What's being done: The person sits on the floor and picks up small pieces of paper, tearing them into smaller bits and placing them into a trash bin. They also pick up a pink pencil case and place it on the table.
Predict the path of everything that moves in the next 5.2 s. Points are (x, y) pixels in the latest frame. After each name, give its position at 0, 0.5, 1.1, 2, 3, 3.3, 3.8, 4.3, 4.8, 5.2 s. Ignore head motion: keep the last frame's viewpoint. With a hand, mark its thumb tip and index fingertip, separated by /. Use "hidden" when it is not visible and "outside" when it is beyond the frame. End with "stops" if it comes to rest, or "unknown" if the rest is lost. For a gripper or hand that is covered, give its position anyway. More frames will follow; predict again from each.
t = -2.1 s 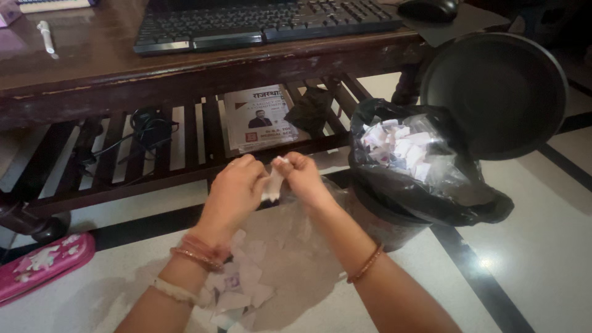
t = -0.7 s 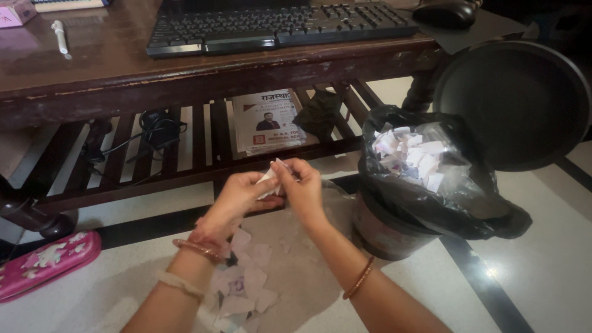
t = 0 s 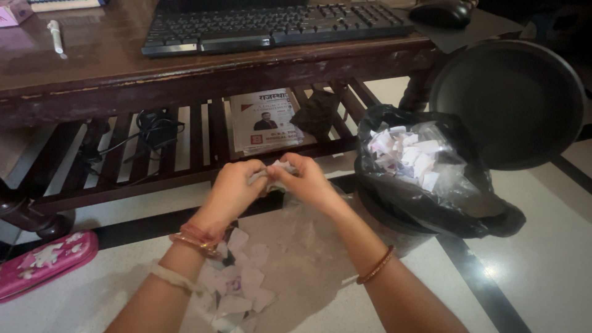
white paper scraps: (276, 169) (277, 170) (324, 121) (425, 128) hidden hidden hidden hidden hidden hidden
white and blue paper scraps: hidden hidden hidden hidden hidden hidden hidden hidden (218, 246) (242, 215)
left hand: (271, 177)/(270, 179) (276, 175)/(275, 174) (303, 139)/(312, 128) (412, 120)/(414, 120) (257, 166)/(266, 160) (225, 212)/(228, 203) (200, 243)/(208, 225) (199, 269)/(198, 250) (207, 251)/(208, 239) (243, 235)/(242, 230)
right hand: (270, 170)/(273, 172) (275, 161)/(282, 175) (315, 108)/(314, 126) (439, 133)/(438, 127) (266, 179)/(266, 175) (232, 224)/(227, 211) (223, 257)/(223, 247) (223, 273)/(224, 251) (224, 256)/(230, 247) (243, 222)/(245, 221)

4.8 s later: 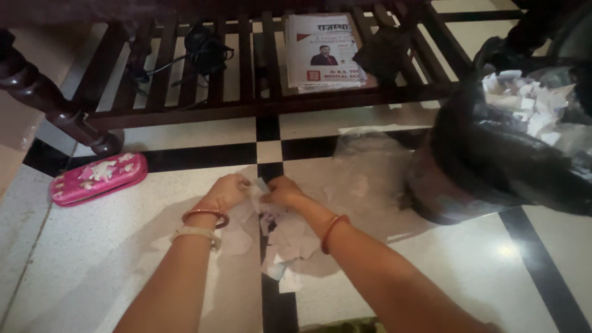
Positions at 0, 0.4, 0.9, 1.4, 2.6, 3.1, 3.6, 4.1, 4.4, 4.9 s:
white and blue paper scraps: (258, 189) (288, 160) (312, 146) (308, 161) (327, 145) (360, 116) (393, 83) (415, 52) (394, 52) (371, 77)
left hand: (248, 192)/(248, 181) (290, 181)/(287, 176) (283, 168)/(286, 167) (307, 144)/(307, 155) (320, 160)/(317, 148) (369, 120)/(360, 117) (410, 67)/(403, 66) (407, 34)/(400, 30) (395, 31)/(406, 30) (392, 47)/(389, 51)
right hand: (262, 200)/(268, 192) (288, 167)/(289, 167) (325, 145)/(323, 142) (321, 159)/(320, 157) (333, 152)/(332, 141) (381, 117)/(371, 114) (416, 54)/(410, 69) outside/(470, 22) (442, 10)/(422, 9) (398, 41)/(399, 26)

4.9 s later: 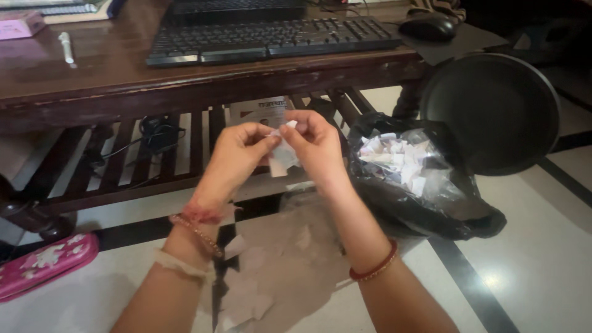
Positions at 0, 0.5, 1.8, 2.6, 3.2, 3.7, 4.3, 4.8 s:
white and blue paper scraps: (283, 151) (293, 154) (392, 141) (382, 159) stops
left hand: (278, 136)/(281, 137) (282, 143)/(283, 137) (390, 143)/(388, 133) (288, 147)/(280, 145) (221, 211)/(225, 208) (215, 267)/(217, 253) (218, 332)/(222, 277) (230, 299)/(225, 268)
right hand: (286, 130)/(286, 119) (291, 133)/(293, 136) (411, 139)/(414, 126) (294, 140)/(293, 137) (229, 231)/(231, 205) (231, 292)/(218, 241) outside/(227, 271) (243, 314)/(232, 269)

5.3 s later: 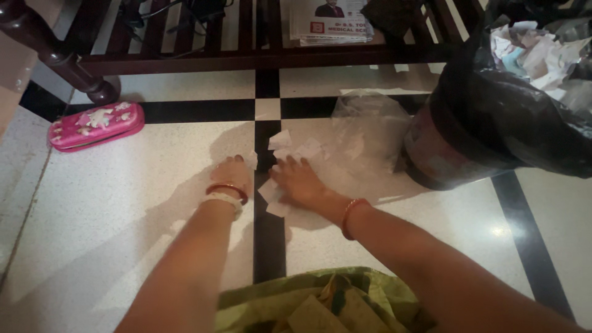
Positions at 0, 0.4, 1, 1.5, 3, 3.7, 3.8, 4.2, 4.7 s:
white notebook paper scraps: hidden hidden (243, 177) (271, 120) (323, 118) (318, 106) (320, 102) (325, 95) (323, 87)
left hand: (243, 173)/(236, 162) (224, 181)/(213, 177) (237, 172)/(231, 176) (273, 85)/(274, 102) (328, 101)/(327, 99) (320, 86)/(317, 85) (316, 83)/(311, 84) (318, 81)/(323, 81) (326, 69)/(321, 69)
right hand: (282, 199)/(270, 169) (257, 191)/(259, 179) (233, 195)/(248, 183) (272, 104)/(279, 95) (332, 95)/(332, 104) (364, 85)/(359, 90) (356, 81)/(352, 83) (336, 75)/(330, 75) (331, 62)/(337, 66)

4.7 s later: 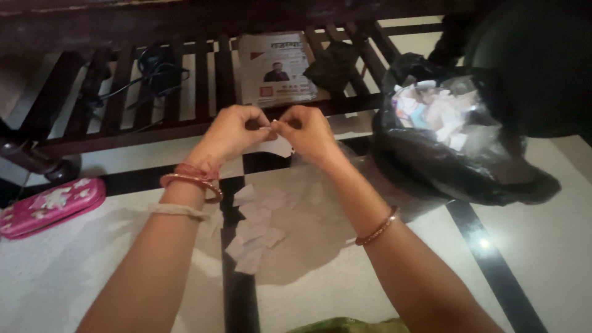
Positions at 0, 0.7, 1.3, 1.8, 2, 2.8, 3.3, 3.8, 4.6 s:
white notebook paper scraps: (276, 143) (388, 61) (463, 93) (452, 120) stops
left hand: (271, 132)/(268, 133) (387, 52)/(368, 45) (456, 82)/(457, 69) (459, 71)/(458, 66) (407, 65)/(402, 62) (245, 142)/(241, 138) (234, 193)/(233, 186) (239, 220)/(236, 208) (245, 227)/(241, 215)
right hand: (276, 125)/(283, 127) (404, 29)/(405, 35) (483, 86)/(482, 81) (482, 63)/(482, 55) (426, 57)/(427, 51) (258, 138)/(268, 141) (249, 195)/(256, 188) (256, 224)/(258, 214) (270, 239)/(272, 219)

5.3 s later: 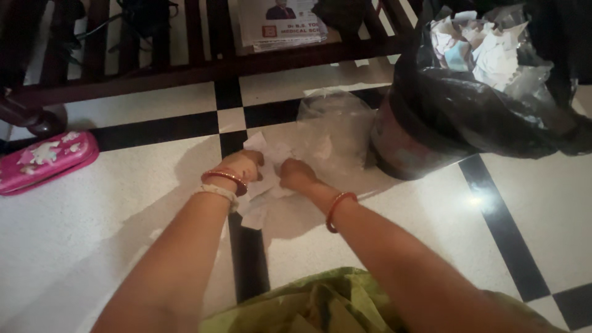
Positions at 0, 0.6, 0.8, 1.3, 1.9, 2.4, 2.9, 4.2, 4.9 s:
white paper piece: hidden hidden (279, 126) (299, 115) (317, 108) (335, 76) (320, 96) (360, 127) (330, 106)
left hand: (260, 179)/(261, 163) (272, 142)/(270, 138) (276, 133)/(280, 130) (298, 125)/(289, 119) (319, 97)/(318, 95) (327, 65)/(326, 64) (318, 71)/(317, 74) (355, 116)/(346, 116) (337, 109)/(331, 108)
right hand: (284, 183)/(287, 177) (281, 137)/(275, 139) (285, 127)/(286, 127) (303, 116)/(305, 113) (324, 96)/(327, 96) (352, 51)/(348, 63) (321, 90)/(323, 87) (353, 98)/(357, 104) (331, 79)/(337, 84)

